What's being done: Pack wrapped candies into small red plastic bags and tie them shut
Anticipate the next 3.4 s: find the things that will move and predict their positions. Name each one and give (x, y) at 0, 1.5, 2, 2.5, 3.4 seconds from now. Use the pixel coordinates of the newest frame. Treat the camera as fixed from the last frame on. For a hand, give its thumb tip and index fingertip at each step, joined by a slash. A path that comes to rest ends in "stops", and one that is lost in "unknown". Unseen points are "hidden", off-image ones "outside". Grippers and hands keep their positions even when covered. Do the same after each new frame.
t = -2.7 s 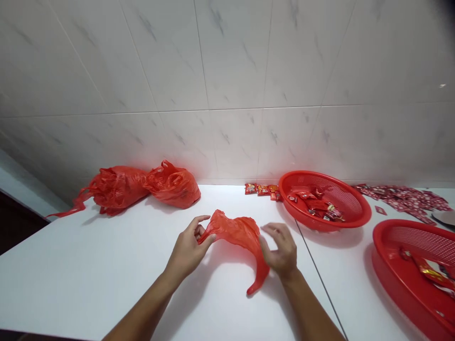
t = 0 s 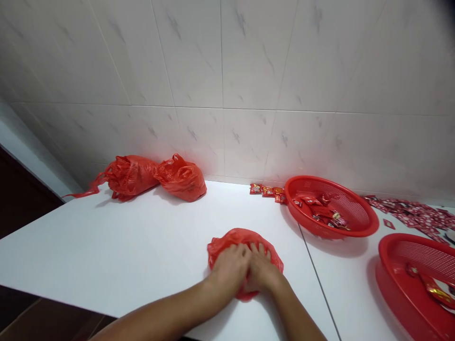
small red plastic bag: (244, 254) (245, 263) (244, 259) (246, 257) (242, 267)
large red plastic basket: (424, 286) (424, 286) (401, 266) (369, 237) (207, 194)
batch of wrapped candies: (437, 289) (437, 289) (437, 289) (384, 248) (244, 218)
left hand: (240, 270)/(242, 259) (227, 264)/(227, 243) (229, 256)/(231, 238) (233, 255)/(231, 249) (228, 257)/(232, 243)

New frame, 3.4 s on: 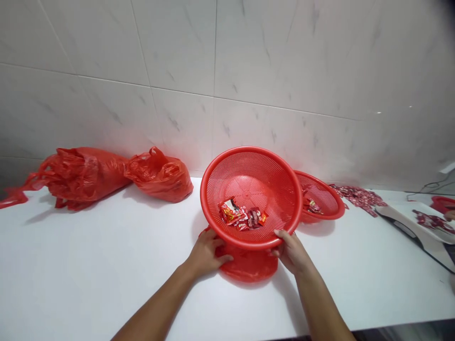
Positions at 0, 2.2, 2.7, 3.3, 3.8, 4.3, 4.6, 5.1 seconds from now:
small red plastic bag: (247, 265) (231, 236) (231, 236) (232, 237) (231, 239) stops
large red plastic basket: (251, 198) (384, 217) (378, 247) (371, 242) stops
batch of wrapped candies: (242, 216) (234, 222) (234, 222) (234, 222) (232, 226) (233, 229) (234, 229) (230, 230)
left hand: (232, 258)/(233, 243) (213, 236)/(215, 231) (213, 237)/(215, 231) (214, 237)/(215, 231) (216, 243)/(215, 237) (217, 250)/(219, 240) (216, 250)/(220, 237) (217, 243)/(216, 242)
right hand: (273, 230)/(274, 235) (347, 236)/(348, 230) (351, 245)/(355, 239) (298, 217)/(298, 217) (239, 212)/(241, 208) (239, 220)/(238, 209) (242, 218)/(240, 215) (237, 222)/(240, 205)

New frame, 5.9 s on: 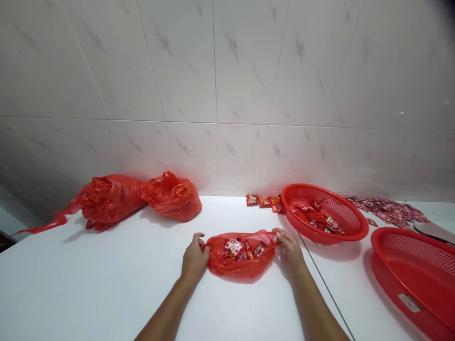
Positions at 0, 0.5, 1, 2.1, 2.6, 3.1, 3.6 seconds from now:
small red plastic bag: (240, 260) (246, 244) (243, 235) (243, 254) (241, 251) (247, 252) (243, 249)
batch of wrapped candies: (242, 249) (248, 241) (246, 235) hidden hidden hidden hidden
left hand: (204, 245)/(205, 238) (210, 204)/(204, 192) (232, 214)/(234, 211) (248, 240)/(257, 206) (250, 226)/(255, 206) (245, 208)/(254, 201) (243, 221)/(248, 214)
right hand: (277, 232)/(276, 239) (276, 202)/(277, 209) (246, 228)/(247, 207) (252, 221)/(250, 239) (257, 225)/(244, 219) (253, 222)/(244, 220) (252, 219)/(261, 229)

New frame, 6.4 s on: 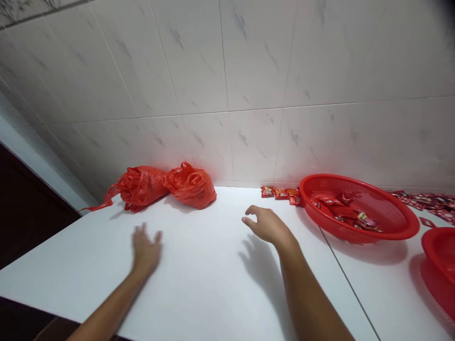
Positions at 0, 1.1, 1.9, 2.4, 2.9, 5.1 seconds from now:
red bag stuffed with spare bags: (191, 187) (243, 202) (238, 202) (248, 193) (249, 190) (204, 181)
small red plastic bag: hidden hidden hidden (259, 215) (263, 216) (280, 223)
left hand: (156, 232)/(143, 223) (251, 230)/(255, 220) (224, 212)/(227, 212) (246, 232)/(254, 230) (235, 220)/(234, 221) (214, 181)/(211, 182)
right hand: (245, 219)/(246, 216) (263, 220)/(271, 205) (268, 219)/(267, 212) (271, 219)/(268, 220) (298, 214)/(287, 212) (308, 211)/(290, 211)

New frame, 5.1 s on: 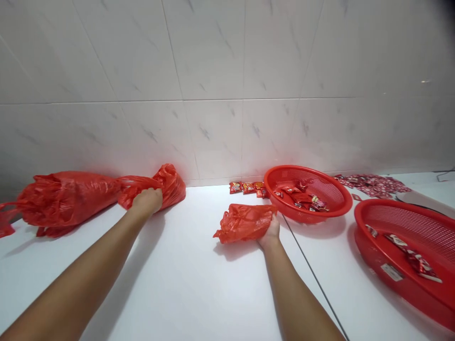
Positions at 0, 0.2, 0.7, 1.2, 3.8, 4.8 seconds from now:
small red plastic bag: (245, 223) (236, 216) (227, 231) (227, 214) (221, 264) (211, 245)
left hand: (170, 187)/(166, 189) (211, 231)/(204, 206) (200, 228)/(206, 225) (204, 232)/(190, 214) (204, 289)/(213, 264) (187, 250)/(201, 242)
right hand: (270, 206)/(254, 209) (260, 205)/(248, 206) (266, 207)/(258, 208) (250, 212)/(251, 211) (231, 286)/(223, 238) (219, 253)/(213, 247)

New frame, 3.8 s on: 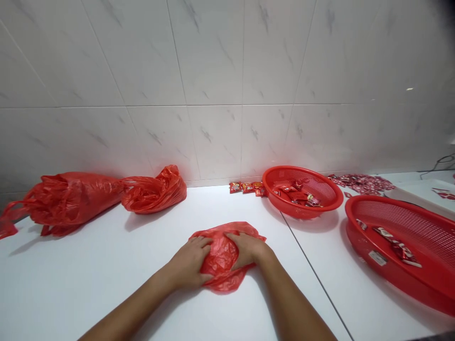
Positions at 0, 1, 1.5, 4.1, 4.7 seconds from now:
large red plastic basket: (404, 246) (404, 246) (404, 246) (404, 246) (322, 179)
small red plastic bag: (224, 256) (215, 239) (214, 244) (227, 253) (227, 253)
batch of wrapped candies: (394, 243) (394, 243) (394, 243) (394, 243) (287, 189)
left hand: (210, 278)/(217, 256) (192, 244)/(205, 237) (196, 243)/(200, 243) (204, 266)/(209, 245) (203, 265)/(209, 245)
right hand: (234, 276)/(225, 233) (222, 245)/(216, 241) (223, 247)/(236, 252) unknown

